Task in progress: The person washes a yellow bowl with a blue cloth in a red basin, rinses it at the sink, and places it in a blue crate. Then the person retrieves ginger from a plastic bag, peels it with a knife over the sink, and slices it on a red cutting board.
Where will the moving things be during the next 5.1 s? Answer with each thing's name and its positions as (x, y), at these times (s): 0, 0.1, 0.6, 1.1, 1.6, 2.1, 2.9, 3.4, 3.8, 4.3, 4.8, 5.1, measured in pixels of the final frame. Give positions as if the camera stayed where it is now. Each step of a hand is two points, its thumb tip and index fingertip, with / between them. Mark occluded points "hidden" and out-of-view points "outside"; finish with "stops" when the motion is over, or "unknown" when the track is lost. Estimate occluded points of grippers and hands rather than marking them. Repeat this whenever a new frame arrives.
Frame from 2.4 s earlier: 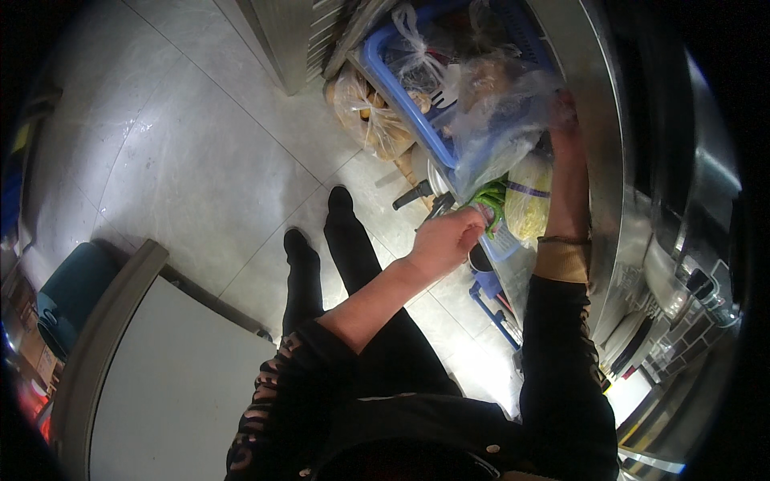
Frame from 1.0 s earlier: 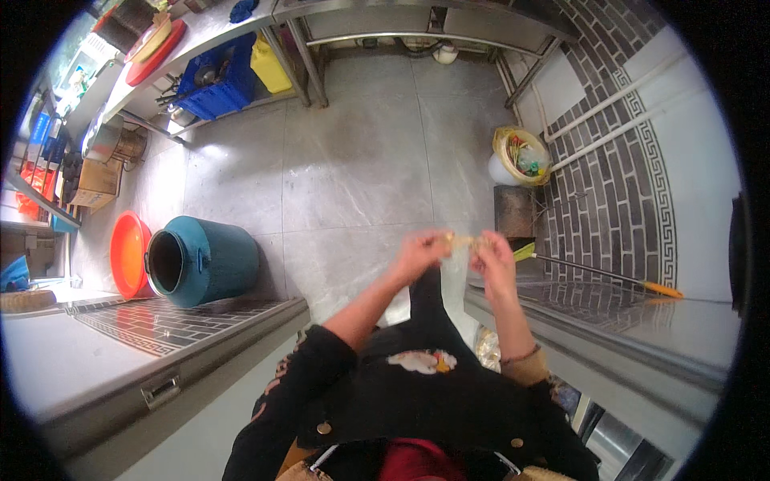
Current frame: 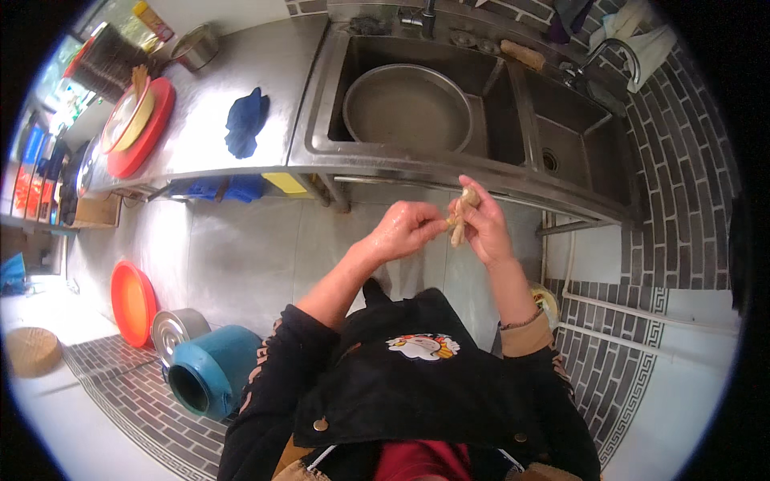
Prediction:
ginger root: (461, 216) (455, 178) (433, 103) (434, 116) (433, 135) (413, 110) (427, 134) (411, 112) (396, 111) (399, 117) (403, 122) (401, 115)
left hand: (442, 232)/(436, 231) (440, 184)/(434, 187) (420, 100)/(420, 110) (385, 112)/(381, 113) (398, 129)/(390, 127) (413, 109)/(415, 123) (394, 149)/(391, 152) (401, 110)/(404, 122) (404, 104)/(407, 110) (386, 148)/(378, 145) (403, 109)/(407, 126) (405, 107)/(406, 118)
right hand: (463, 204)/(461, 180) (458, 162)/(456, 145) (421, 95)/(422, 101) (428, 118)/(431, 119) (424, 137)/(426, 135) (414, 97)/(411, 102) (424, 125)/(424, 131) (414, 102)/(411, 111) (408, 102)/(405, 108) (425, 136)/(428, 139) (403, 116)/(403, 120) (410, 114)/(408, 107)

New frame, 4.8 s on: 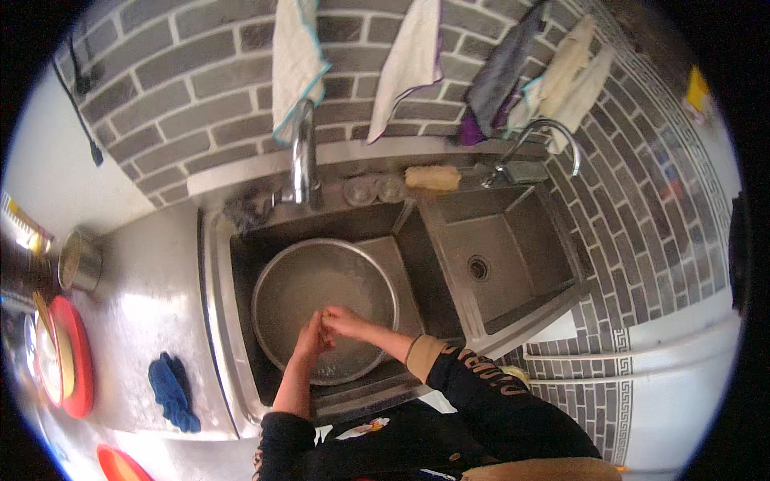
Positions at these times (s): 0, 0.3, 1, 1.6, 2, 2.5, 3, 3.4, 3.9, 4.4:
ginger root: (322, 325) (319, 326) (313, 340) (310, 339) (306, 336) (319, 323) (322, 327) (319, 330) (326, 329) (319, 328)
metal peeler with green and black handle: hidden (544, 13) (543, 9) (538, 6) (549, 20) (341, 317) (343, 309) (347, 315) (351, 305) (341, 316)
left hand: (317, 312)/(328, 326) (320, 320)/(325, 327) (313, 330)/(316, 338) (305, 331)/(308, 341) (305, 326)/(310, 332) (317, 323)/(323, 319) (330, 326)/(331, 321) (332, 327)/(332, 325) (331, 329)/(327, 320) (319, 323)/(324, 319)
right hand: (320, 318)/(322, 320) (328, 321)/(322, 308) (533, 15)/(546, 23) (530, 12)/(533, 19) (528, 34)/(523, 35) (348, 310)/(361, 307) (342, 299)/(351, 299) (341, 305)/(348, 305) (346, 298)/(353, 298) (342, 306)/(352, 302)

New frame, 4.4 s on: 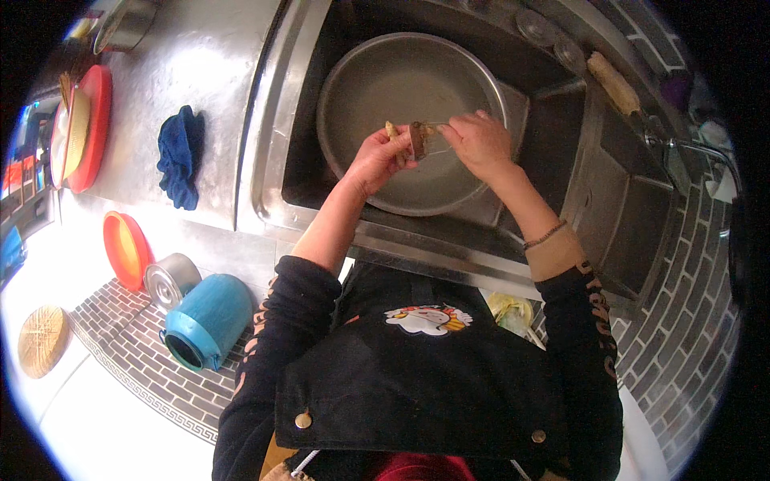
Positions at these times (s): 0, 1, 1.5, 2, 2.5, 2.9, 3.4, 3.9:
metal peeler with green and black handle: (439, 138) (446, 134) (480, 115) (455, 116) (432, 129) (438, 129) (464, 128) (454, 124)
left hand: (405, 131)/(413, 129) (399, 127)/(413, 134) (398, 120)/(406, 140) (391, 117)/(408, 127) (404, 127)/(401, 129) (409, 131)/(402, 133) (401, 137)/(392, 140) (396, 143)/(397, 142)
right hand: (444, 127)/(458, 131) (454, 121)/(466, 122) (474, 111)/(487, 117) (456, 136)/(466, 133) (442, 146)/(452, 144) (447, 147)/(457, 144) (469, 142)/(475, 142) (451, 147)/(449, 134)

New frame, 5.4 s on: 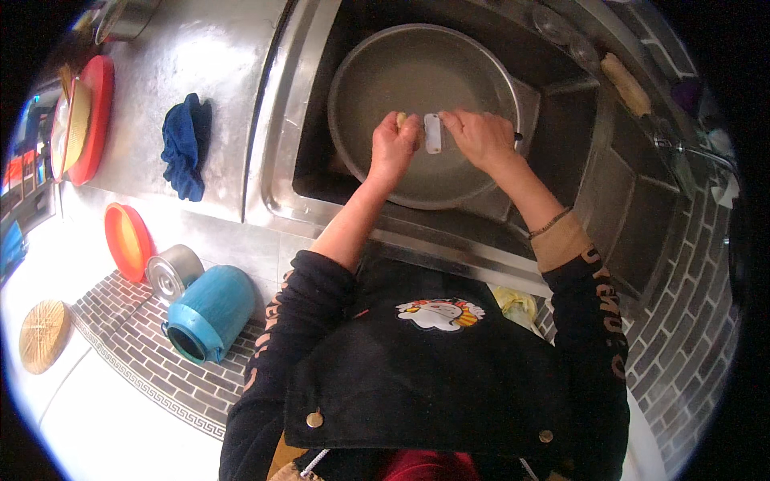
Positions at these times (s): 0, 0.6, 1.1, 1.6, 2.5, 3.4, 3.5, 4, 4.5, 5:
ginger root: (408, 123) (393, 122) (403, 119) (435, 131) (435, 134) (427, 128) (430, 127) (434, 131) (433, 138) (438, 132)
metal peeler with green and black handle: (450, 132) (488, 130) (447, 131) (468, 126) (483, 117) (499, 127) (484, 117) (481, 120) (466, 129) (491, 118)
left hand: (414, 114)/(412, 129) (386, 108)/(399, 113) (395, 107)/(408, 102) (386, 114)/(393, 111) (426, 140)/(432, 138) (423, 130)/(426, 128) (426, 130)/(429, 126) (432, 137)/(433, 134) stops
right hand: (453, 116)/(461, 122) (477, 110)/(487, 121) (440, 121)/(435, 138) (444, 134)/(446, 133) (482, 109)/(488, 109) (486, 112)/(501, 116) (483, 103)/(495, 112) (472, 109)/(489, 116) (473, 114)/(486, 113) (481, 111)/(494, 113)

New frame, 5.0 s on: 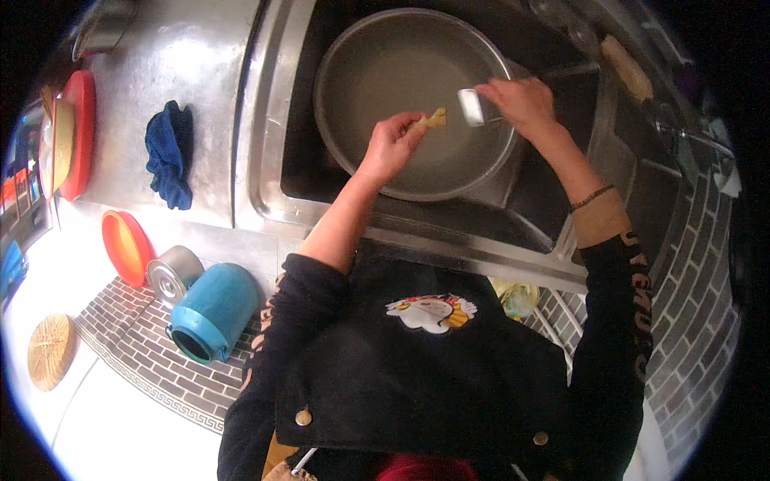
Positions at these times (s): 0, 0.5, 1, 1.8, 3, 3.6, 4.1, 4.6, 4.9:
ginger root: (431, 120) (410, 109) (436, 111) (417, 123) (421, 129) (414, 121) (417, 126) (413, 129) (424, 133)
metal peeler with green and black handle: (486, 103) (474, 96) (435, 93) (493, 106) (448, 129) (487, 109) (453, 116) (454, 108) (453, 118)
left hand: (424, 127)/(425, 122) (405, 110)/(417, 113) (430, 124)/(430, 121) (408, 117)/(406, 112) (425, 131)/(427, 144) (408, 118)/(415, 130) (408, 122)/(416, 125) (410, 119)/(421, 123) (426, 129)/(431, 136)
right hand: (476, 96)/(490, 98) (472, 83)/(477, 87) (434, 87)/(429, 107) (476, 94)/(486, 100) (440, 116)/(459, 115) (471, 97)/(478, 99) (454, 104)/(472, 104) (448, 97)/(466, 99) (448, 106)/(463, 106)

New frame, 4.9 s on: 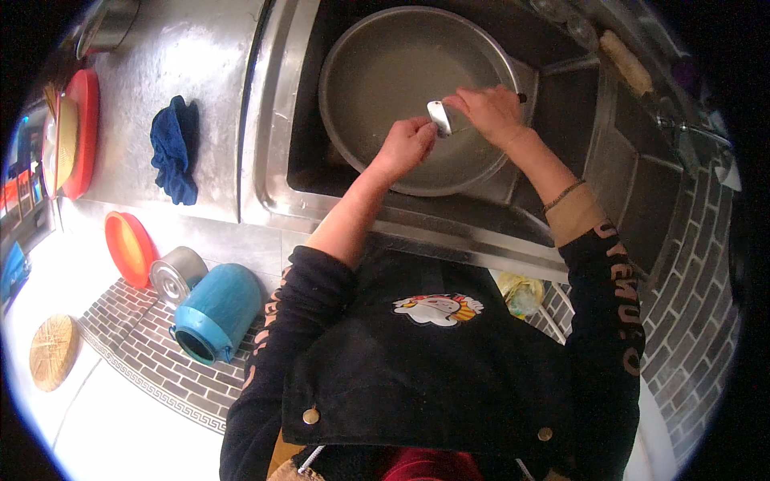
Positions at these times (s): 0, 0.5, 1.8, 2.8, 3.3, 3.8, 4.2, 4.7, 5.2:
ginger root: (428, 127) (428, 112) (415, 101) (411, 120) (422, 85) (417, 91) (412, 97) (399, 94) (402, 100)
metal peeler with green and black handle: (457, 113) (495, 101) (457, 113) (444, 114) (442, 104) (443, 121) (454, 94) (463, 89) (483, 82)
left hand: (430, 124)/(435, 131) (425, 118)/(431, 121) (418, 107)/(421, 112) (400, 111)/(412, 114) (413, 84)/(423, 80) (399, 119)/(394, 117) (417, 93)/(418, 100) (402, 92)/(408, 94) (402, 89)/(408, 100)
right hand: (452, 101)/(467, 101) (481, 87)/(495, 92) (433, 115)/(436, 108) (464, 96)/(461, 89) (428, 108)/(430, 109) (434, 112)/(437, 110) (433, 81)/(429, 86) (461, 93)/(472, 87) (495, 85)/(497, 80)

